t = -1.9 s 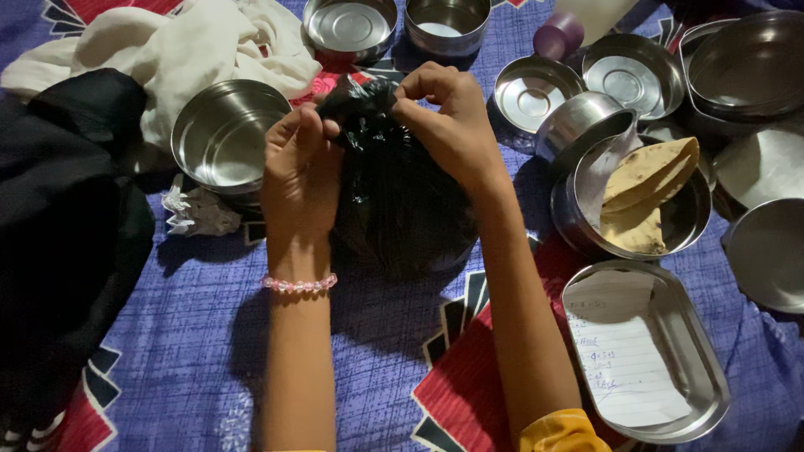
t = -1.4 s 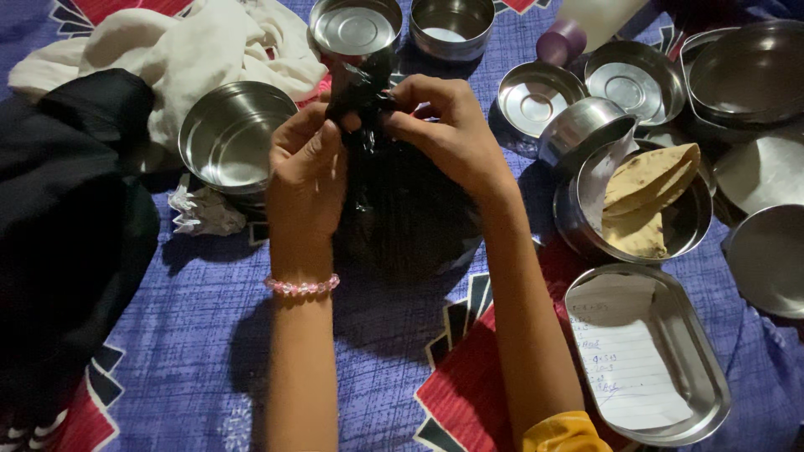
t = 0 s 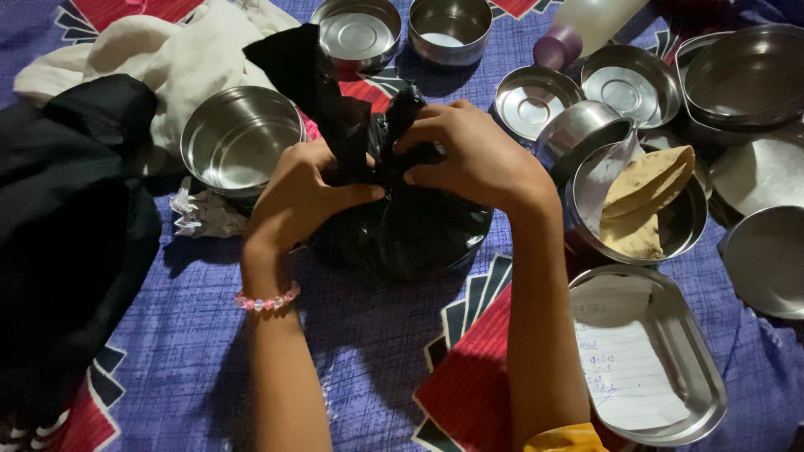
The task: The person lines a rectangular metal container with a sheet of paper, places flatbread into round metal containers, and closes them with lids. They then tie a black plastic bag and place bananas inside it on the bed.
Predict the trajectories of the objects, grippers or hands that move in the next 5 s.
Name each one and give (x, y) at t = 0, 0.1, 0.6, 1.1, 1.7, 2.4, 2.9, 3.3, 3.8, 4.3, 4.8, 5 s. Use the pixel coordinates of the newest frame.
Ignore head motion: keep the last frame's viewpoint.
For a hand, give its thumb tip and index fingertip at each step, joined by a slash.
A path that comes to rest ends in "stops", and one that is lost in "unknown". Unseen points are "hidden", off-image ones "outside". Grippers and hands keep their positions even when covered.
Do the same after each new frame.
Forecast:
black plastic bag: (404, 211) (405, 211) (401, 204) (403, 203) (404, 204) (395, 190) (339, 212) (256, 233) (281, 245) (242, 277) (239, 257) (255, 256)
left hand: (380, 194)/(372, 161) (377, 195)/(370, 165) (355, 183)/(373, 159) (377, 172)/(371, 156) (370, 159)/(359, 149) (323, 128)/(324, 153) (189, 128)/(198, 117) (132, 128)/(126, 119) (136, 152)/(130, 139) (208, 181)/(193, 161) (135, 211)/(145, 199) (108, 197)/(104, 182)
right hand: (410, 180)/(396, 149) (410, 177)/(396, 151) (411, 159)/(405, 141) (426, 143)/(422, 122) (398, 161)/(400, 134) (419, 138)/(421, 115) (369, 158)/(358, 131) (342, 187)/(332, 159) (415, 248)/(375, 218) (244, 294)/(233, 220) (295, 292)/(301, 294) (299, 378)/(303, 359)

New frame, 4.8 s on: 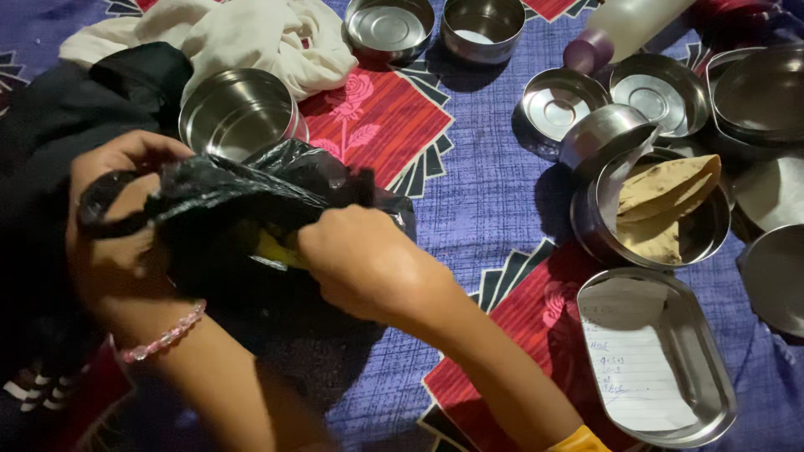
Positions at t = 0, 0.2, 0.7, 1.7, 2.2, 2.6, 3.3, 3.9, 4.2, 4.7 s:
black plastic bag: (276, 226) (290, 227) (319, 245) (310, 249) (309, 249) (300, 252) (305, 255) (302, 254) (297, 257) (296, 260)
yellow banana: hidden hidden (326, 301) (310, 315) (313, 273) (408, 231) (405, 227) (397, 236) (371, 251) (354, 259)
left hand: (182, 172)/(192, 162) (157, 157)/(154, 142) (161, 164)/(149, 135) (210, 191)/(203, 153) (199, 185)/(193, 147) (199, 185)/(197, 144) (195, 185)/(194, 144) (187, 187)/(189, 147) (188, 182)/(184, 148) (180, 182)/(173, 146)
right hand: (328, 265)/(333, 268) (324, 349)/(328, 332) (355, 380)/(355, 340) (319, 300)/(315, 274) (312, 310)/(299, 263) (451, 162)/(388, 151) (440, 153)/(386, 135) (430, 159)/(372, 144) (394, 180)/(347, 160) (359, 199)/(328, 185)

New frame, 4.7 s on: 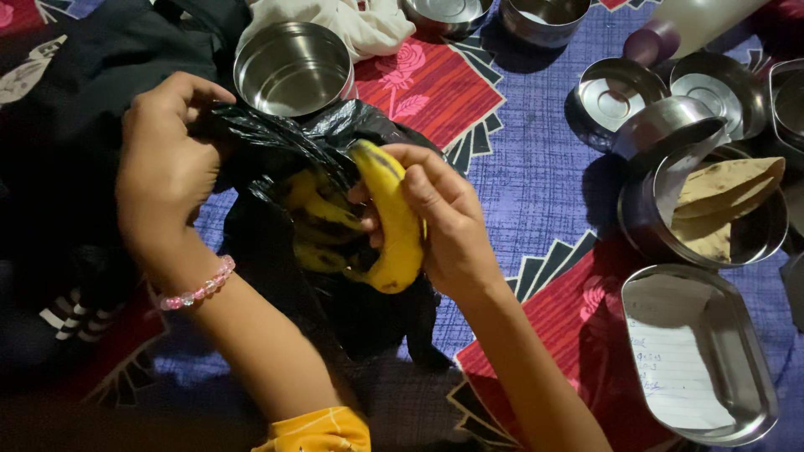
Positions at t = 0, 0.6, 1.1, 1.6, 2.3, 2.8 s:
black plastic bag: (329, 229) (335, 211) (323, 207) (344, 219) (378, 215) (410, 225)
yellow banana: (400, 229) (385, 249) (379, 260) (418, 267) (468, 266) (518, 304)
left hand: (227, 136)/(224, 98) (189, 158)/(181, 109) (154, 159)/(127, 110) (234, 121)/(217, 81) (299, 121)/(334, 73) (411, 170)/(450, 141)
right hand: (417, 167)/(381, 152) (360, 212)/(342, 193) (334, 257)/(337, 228) (385, 235)/(409, 210) (447, 203)/(478, 172) (472, 255)/(470, 210)

